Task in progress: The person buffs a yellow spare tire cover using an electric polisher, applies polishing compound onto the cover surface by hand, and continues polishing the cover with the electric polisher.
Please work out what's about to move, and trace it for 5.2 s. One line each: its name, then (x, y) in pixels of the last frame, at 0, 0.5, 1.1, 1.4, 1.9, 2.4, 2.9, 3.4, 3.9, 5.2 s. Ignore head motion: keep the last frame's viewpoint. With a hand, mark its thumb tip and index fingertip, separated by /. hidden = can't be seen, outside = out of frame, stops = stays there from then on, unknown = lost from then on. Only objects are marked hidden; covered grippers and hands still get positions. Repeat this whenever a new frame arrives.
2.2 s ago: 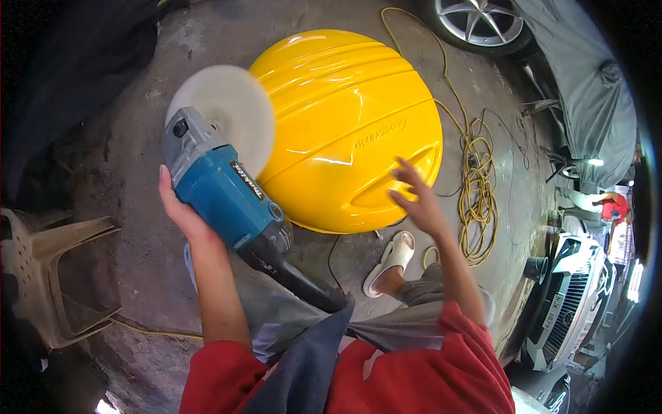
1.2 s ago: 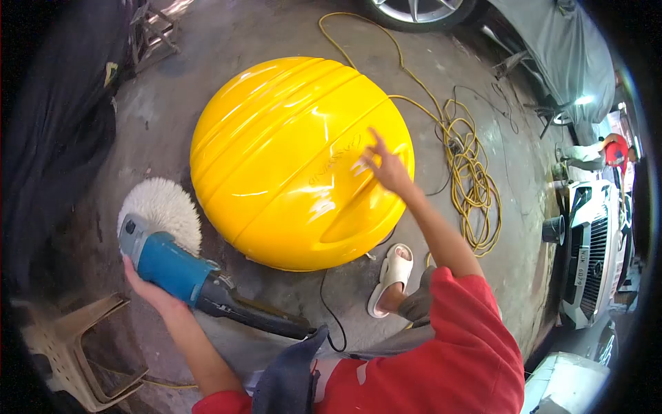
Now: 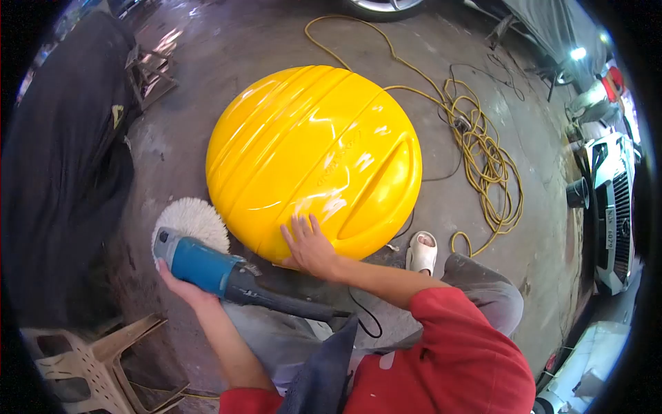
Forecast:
teal electric polisher with white wool pad: (204, 266) (203, 268) (205, 269) (207, 268) (213, 273) (225, 281) (229, 289) (211, 278) (212, 270) (255, 391)
left hand: (158, 262)/(173, 244) (159, 262)/(176, 245) (157, 258)/(175, 239) (158, 258)/(177, 238) (163, 274)/(175, 251) (171, 284)/(183, 256) (168, 284)/(183, 258) (160, 270)/(178, 249) (160, 263)/(178, 246) outside/(198, 396)
right hand: (286, 252)/(288, 221) (296, 235)/(302, 208) (304, 235)/(312, 210) (375, 277)/(385, 247) (460, 346)/(487, 336) (455, 348)/(478, 334) (427, 227)/(437, 199) (282, 213)/(290, 177) (350, 165)/(354, 139) (306, 185)/(314, 146)

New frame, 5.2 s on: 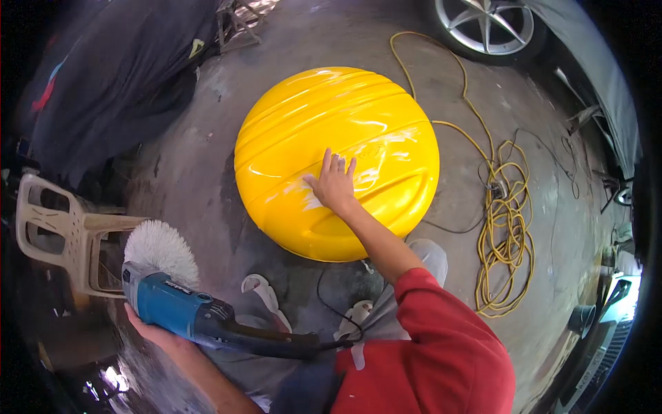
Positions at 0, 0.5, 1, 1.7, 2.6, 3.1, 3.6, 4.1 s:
teal electric polisher with white wool pad: (173, 304) (171, 308) (172, 299) (172, 243) (209, 265) (227, 218) (262, 261) (286, 245)
left hand: (125, 304)/(135, 284) (126, 305)/(137, 286) (125, 290)/(138, 271) (129, 228)/(152, 215) (171, 231)/(208, 223) (186, 187)/(208, 175) (244, 229)/(258, 228) (279, 212)/(284, 210)
right hand: (302, 177)/(322, 147) (291, 204)/(302, 186) (300, 231)/(320, 208) (228, 238)/(240, 225) (247, 153)/(240, 140) (241, 294)/(281, 244) (269, 314)/(292, 284) (278, 300)/(303, 272)

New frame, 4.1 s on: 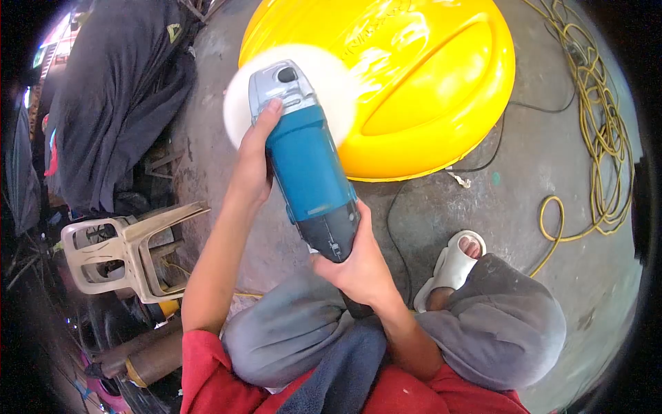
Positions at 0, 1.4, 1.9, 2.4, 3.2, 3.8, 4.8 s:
teal electric polisher with white wool pad: (306, 157) (273, 186) (291, 155) (282, 198) (289, 196) (351, 127) (321, 184)
left hand: (266, 103)/(291, 106) (229, 153)/(257, 144) (250, 110)/(275, 107) (241, 168)/(262, 157) (259, 167)/(265, 151) (349, 77)/(341, 65) (300, 147)/(303, 131)
right hand: (318, 254)/(356, 198) (299, 269)/(334, 203) (312, 247)/(349, 182) (311, 271)/(333, 212) (311, 267)/(337, 214) (332, 220)/(375, 169) (326, 266)/(358, 215)

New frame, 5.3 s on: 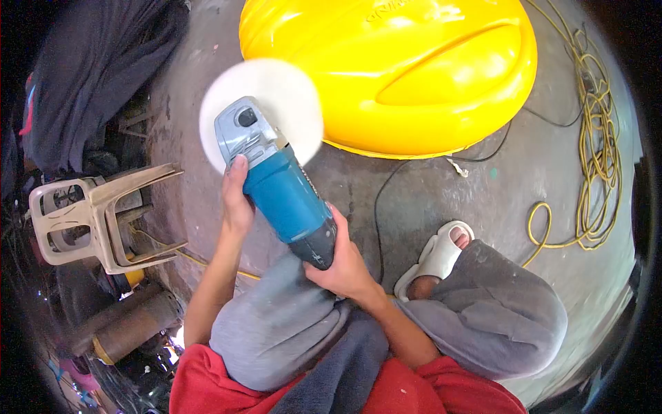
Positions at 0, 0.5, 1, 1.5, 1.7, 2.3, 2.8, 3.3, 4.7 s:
teal electric polisher with white wool pad: (281, 186) (304, 175) (311, 199) (280, 193) (299, 158) (281, 180) (322, 118) (316, 127) (286, 163)
left hand: (236, 154)/(257, 141) (280, 138)/(287, 120) (287, 176)/(286, 148) (236, 171)/(257, 155) (249, 115)/(271, 106) (226, 149)/(256, 138) (268, 72)/(304, 75) (244, 88)/(291, 98) (228, 143)/(254, 139)
right hand: (310, 263)/(335, 204) (318, 256)/(353, 201) (322, 270)/(350, 218) (319, 265)/(339, 204) (328, 254)/(357, 183) (325, 277)/(348, 202) (352, 264)/(410, 167) (407, 244)/(413, 144) (363, 246)/(362, 161)

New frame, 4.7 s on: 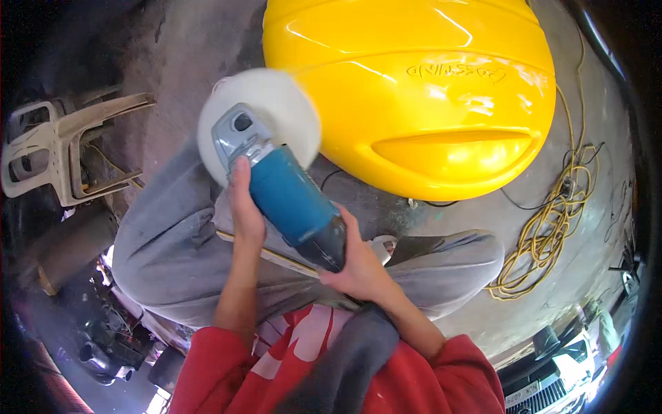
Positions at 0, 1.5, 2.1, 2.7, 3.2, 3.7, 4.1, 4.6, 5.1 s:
teal electric polisher with white wool pad: (283, 188) (414, 168) (369, 175) (429, 156) (439, 155) (369, 163) (459, 158) (432, 156) (479, 157)
left hand: (236, 157)/(256, 145) (459, 172)/(439, 126) (404, 157)/(376, 114) (484, 145)/(444, 98) (489, 140)/(461, 95) (404, 136)/(374, 93) (512, 153)/(484, 103) (487, 155)/(464, 104) (531, 180)/(517, 124)
right hand: (325, 269)/(345, 204) (349, 232)/(392, 192) (327, 248)/(370, 201) (361, 232)/(409, 194) (363, 227)/(412, 187) (327, 242)/(370, 194) (377, 223)/(429, 192) (356, 226)/(399, 185) (387, 201)/(418, 169)

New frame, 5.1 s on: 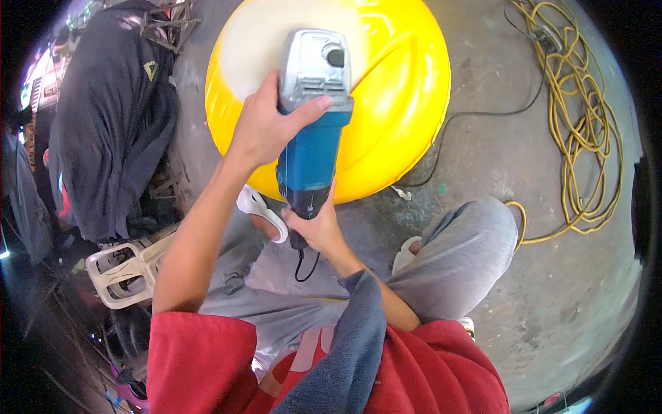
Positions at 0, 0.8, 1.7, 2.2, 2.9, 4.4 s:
teal electric polisher with white wool pad: (312, 130) (309, 138) (289, 150) (315, 105) (304, 98) (163, 264)
left hand: (324, 102)/(295, 83) (316, 108)/(290, 94) (278, 110)/(269, 104) (305, 40)/(295, 51) (299, 37)/(288, 51) (102, 372)/(102, 365)
right hand: (284, 212)/(320, 173) (287, 222)/(316, 183) (288, 236)/(322, 185) (308, 190)/(343, 141) (305, 185)/(340, 137) (240, 332)/(201, 265)

